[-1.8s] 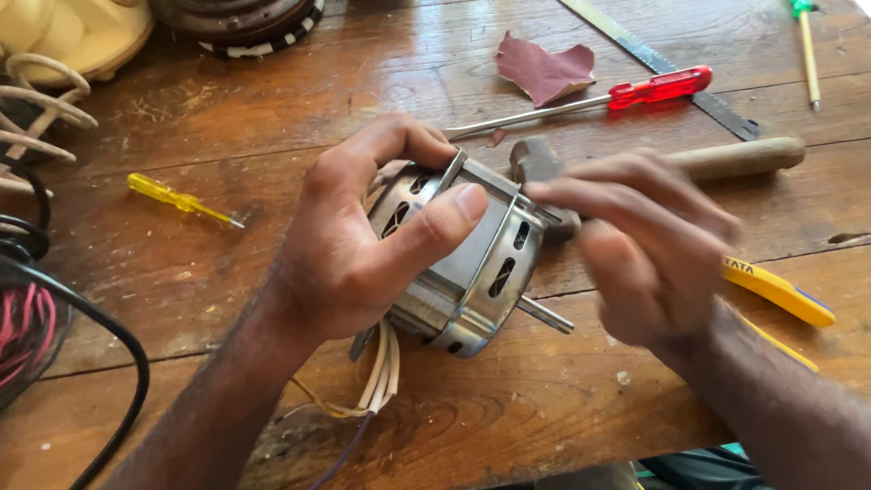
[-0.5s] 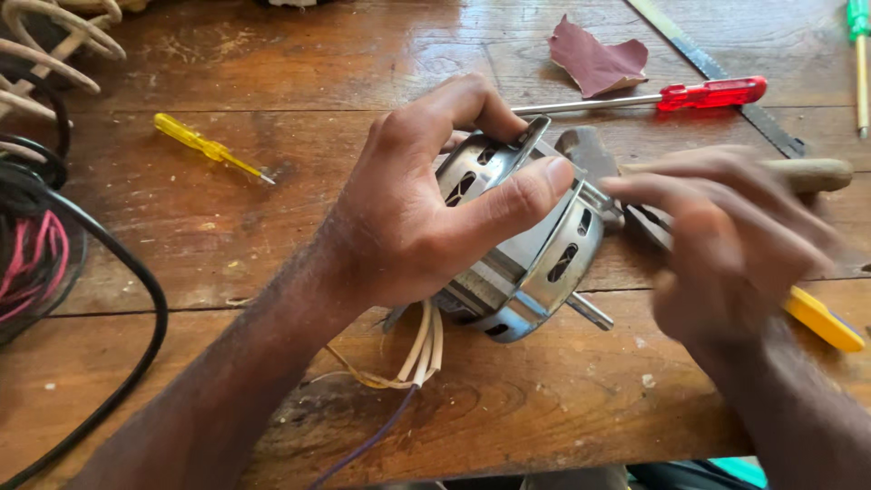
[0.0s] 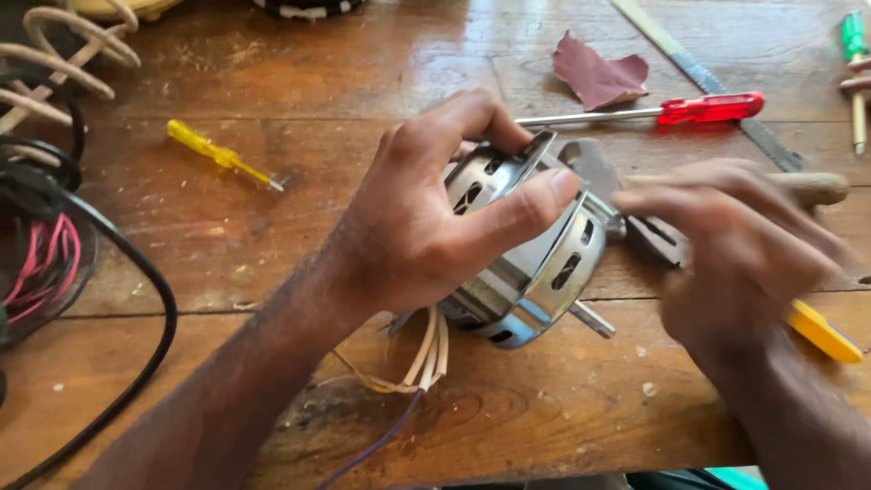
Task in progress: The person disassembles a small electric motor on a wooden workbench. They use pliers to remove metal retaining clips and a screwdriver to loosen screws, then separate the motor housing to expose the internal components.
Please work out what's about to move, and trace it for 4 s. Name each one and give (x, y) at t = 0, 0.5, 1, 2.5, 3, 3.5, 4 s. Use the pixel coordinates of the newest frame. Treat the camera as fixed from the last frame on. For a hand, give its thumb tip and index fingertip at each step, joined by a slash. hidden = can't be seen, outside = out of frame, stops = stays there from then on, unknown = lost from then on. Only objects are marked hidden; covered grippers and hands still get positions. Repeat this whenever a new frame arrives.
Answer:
small silver electric motor with wires: (520, 252) (521, 253) (522, 255) (503, 227) (502, 229) (475, 224) (469, 224)
long steel bolt: (577, 186) (579, 187) (579, 189) (552, 151) (546, 152) (519, 155) (512, 155)
left hand: (554, 199)/(522, 166) (560, 195)/(526, 165) (560, 198)/(526, 164) (506, 121)/(510, 134) (499, 121)/(500, 127) (468, 127)/(465, 127) (448, 134)/(455, 130)
right hand: (691, 186)/(630, 191) (674, 176)/(632, 200) (644, 189)/(621, 177) (602, 186)/(580, 174) (612, 187)/(601, 158) (594, 198)/(583, 171) (596, 201)/(583, 175)

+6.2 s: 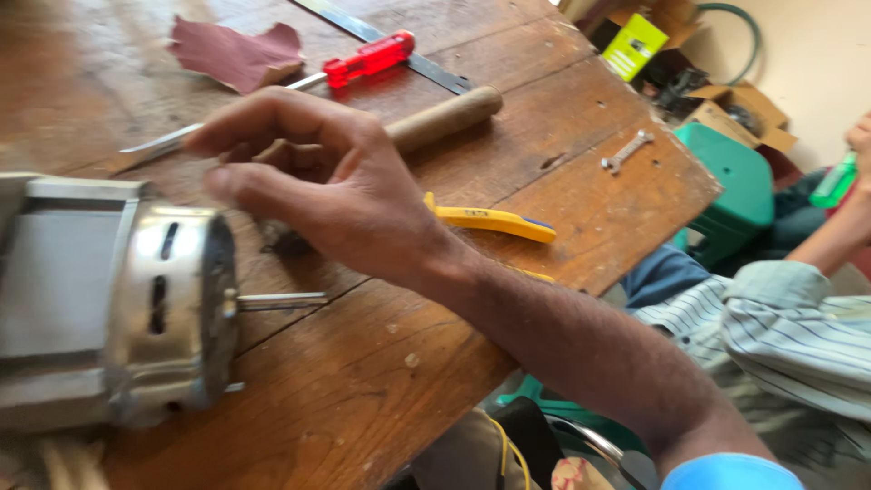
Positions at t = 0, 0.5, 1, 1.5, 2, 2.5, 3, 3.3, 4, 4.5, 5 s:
long steel bolt: hidden outside (123, 126) (142, 129) (178, 158) (120, 146) (132, 168) (128, 198) (121, 210) (119, 209) (106, 184)
small hex nut: hidden (182, 92) (231, 122) (260, 112) (275, 152) (185, 132) (236, 162) (256, 173) (240, 185) (246, 181) (164, 176)
right hand: (228, 186)/(216, 154) (239, 117)/(226, 84) (250, 142)/(261, 100) (282, 123)/(293, 90) (291, 116)/(282, 137) (358, 144)/(307, 117) (303, 180)/(291, 122) (304, 196)/(267, 191) (312, 208)/(267, 152) (289, 202)/(262, 122) (331, 178)/(288, 215)

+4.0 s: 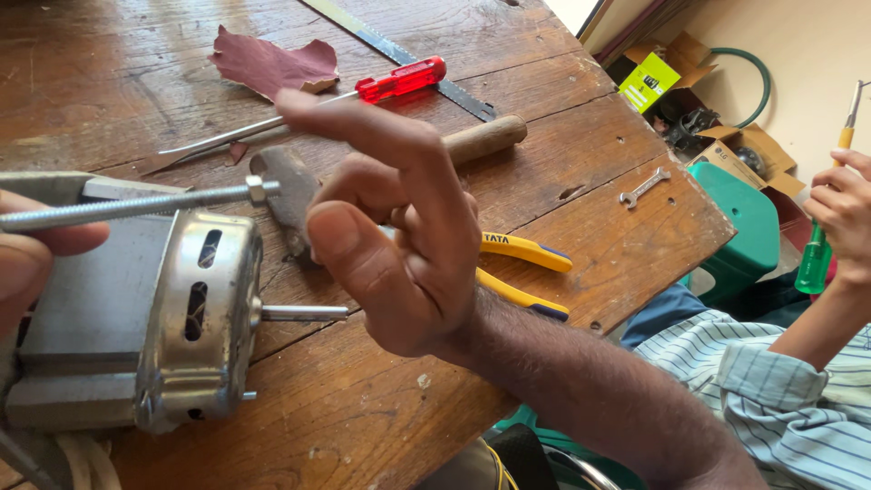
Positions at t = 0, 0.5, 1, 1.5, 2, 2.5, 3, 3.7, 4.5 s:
small silver electric motor with wires: (109, 302) (109, 302) (109, 302) (109, 302) (109, 302) (103, 301) (112, 289) (153, 266) (143, 278)
long steel bolt: (136, 207) (136, 206) (161, 183) outside outside stops
small hex nut: (256, 191) (264, 187) (236, 178) outside outside outside stops
left hand: (63, 258)/(106, 252) (73, 236)/(110, 226) (39, 222)/outside outside outside (23, 435)/(44, 149) (37, 404)/(99, 150) outside/(80, 145) outside/(54, 131)
right hand: (335, 223)/(295, 165) (314, 216)/(294, 135) (355, 194)/(305, 226) (395, 214)/(353, 149) (412, 127)/(372, 152) (382, 111)/(369, 100) (315, 178)/(335, 196) (292, 332)/(262, 243) (283, 310)/(269, 283)

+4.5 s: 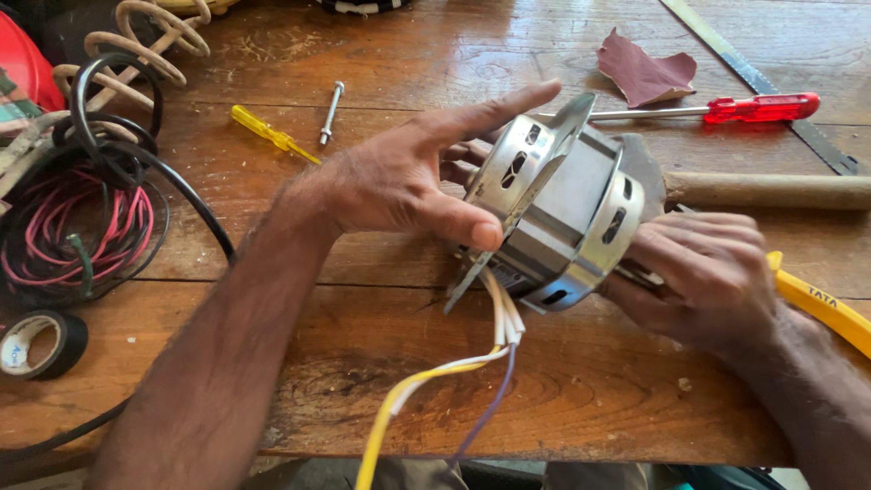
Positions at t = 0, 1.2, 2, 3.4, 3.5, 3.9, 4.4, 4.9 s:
small silver electric motor with wires: (555, 207) (584, 156) (565, 149) (591, 178) (584, 172) (576, 167) (579, 168) (585, 163)
yellow-handled pliers: (789, 283) (789, 283) (789, 283) (663, 378) (662, 362) (668, 314) (673, 320) (669, 321)
left hand: (481, 242)/(540, 92) (534, 79)/(543, 37) (532, 57)/(544, 113) (580, 156)/(551, 134) (574, 153)/(546, 131) (569, 156)/(544, 129) (574, 159)/(554, 121) (585, 160)/(562, 112)
right hand: (591, 274)/(596, 249) (613, 219)/(608, 198) (603, 204)/(601, 232) outside/(683, 424) (743, 487)/(669, 405) (756, 424)/(678, 365) (753, 405)/(644, 356) (704, 401)/(644, 399)

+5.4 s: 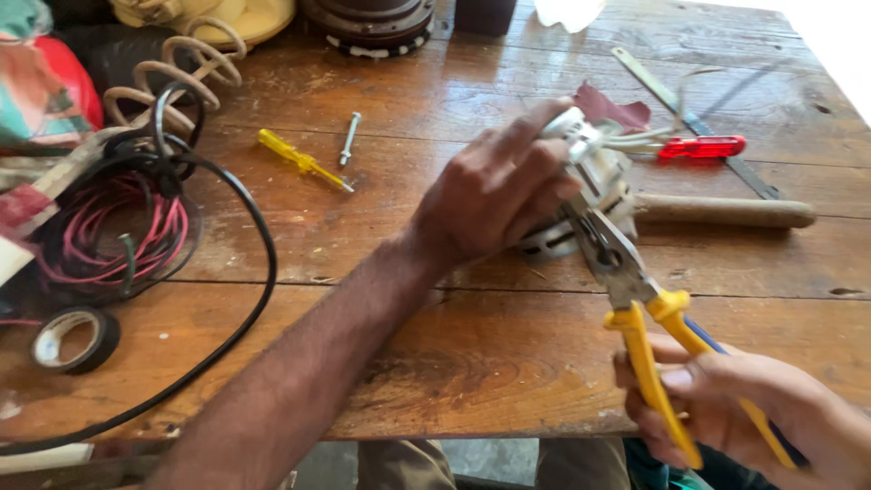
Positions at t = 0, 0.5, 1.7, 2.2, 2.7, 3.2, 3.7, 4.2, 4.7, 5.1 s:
yellow-handled pliers: (645, 308) (635, 320) (603, 349) (614, 331) (611, 327) (617, 319) (616, 311) (617, 332) (612, 344) (622, 377)
left hand: (574, 178)/(560, 150) (563, 178)/(550, 157) (554, 184)/(574, 116) (567, 170)/(582, 105) (566, 166)/(587, 107) (568, 168)/(591, 103) (570, 168)/(594, 102) (560, 173)/(587, 112) (565, 167)/(584, 112) (579, 171)/(587, 108)
right hand: (666, 377)/(607, 374) (695, 367)/(602, 380) (645, 361)/(576, 369) (652, 375)/(581, 379) (660, 382)/(588, 382) (659, 382)/(587, 384) (677, 366)/(581, 378) (663, 376)/(584, 377) (637, 378)/(571, 368) (676, 396)/(606, 370)

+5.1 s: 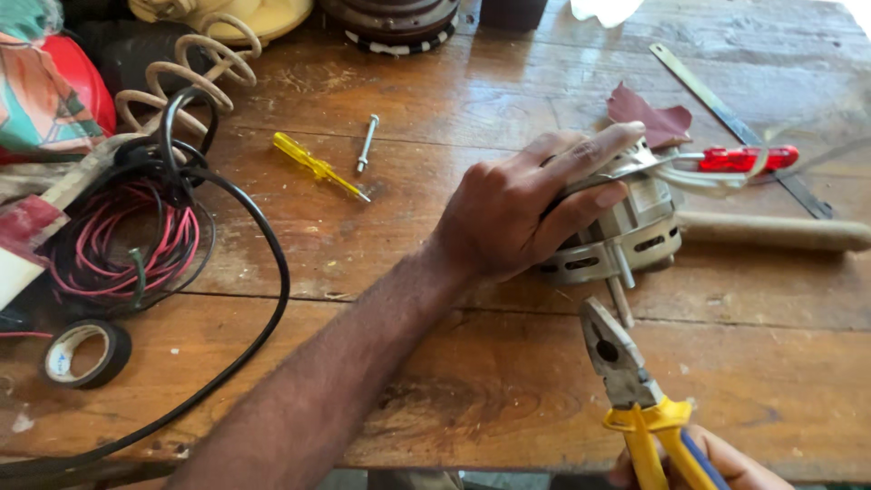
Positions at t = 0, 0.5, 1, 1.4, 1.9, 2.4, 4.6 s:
yellow-handled pliers: (646, 412) (663, 369) (664, 355) (668, 360) (668, 362) (646, 364) (656, 368)
left hand: (613, 200)/(626, 129) (613, 207)/(612, 180) (613, 206)/(614, 181) (618, 204)/(608, 179) (625, 200)/(619, 172) (619, 197)/(617, 177) (615, 203)/(573, 200)
right hand: (707, 441)/(628, 402) outside/(673, 437) (751, 488)/(669, 385) (761, 484)/(696, 451) outside/(690, 464) (727, 476)/(611, 436) (720, 445)/(624, 445)

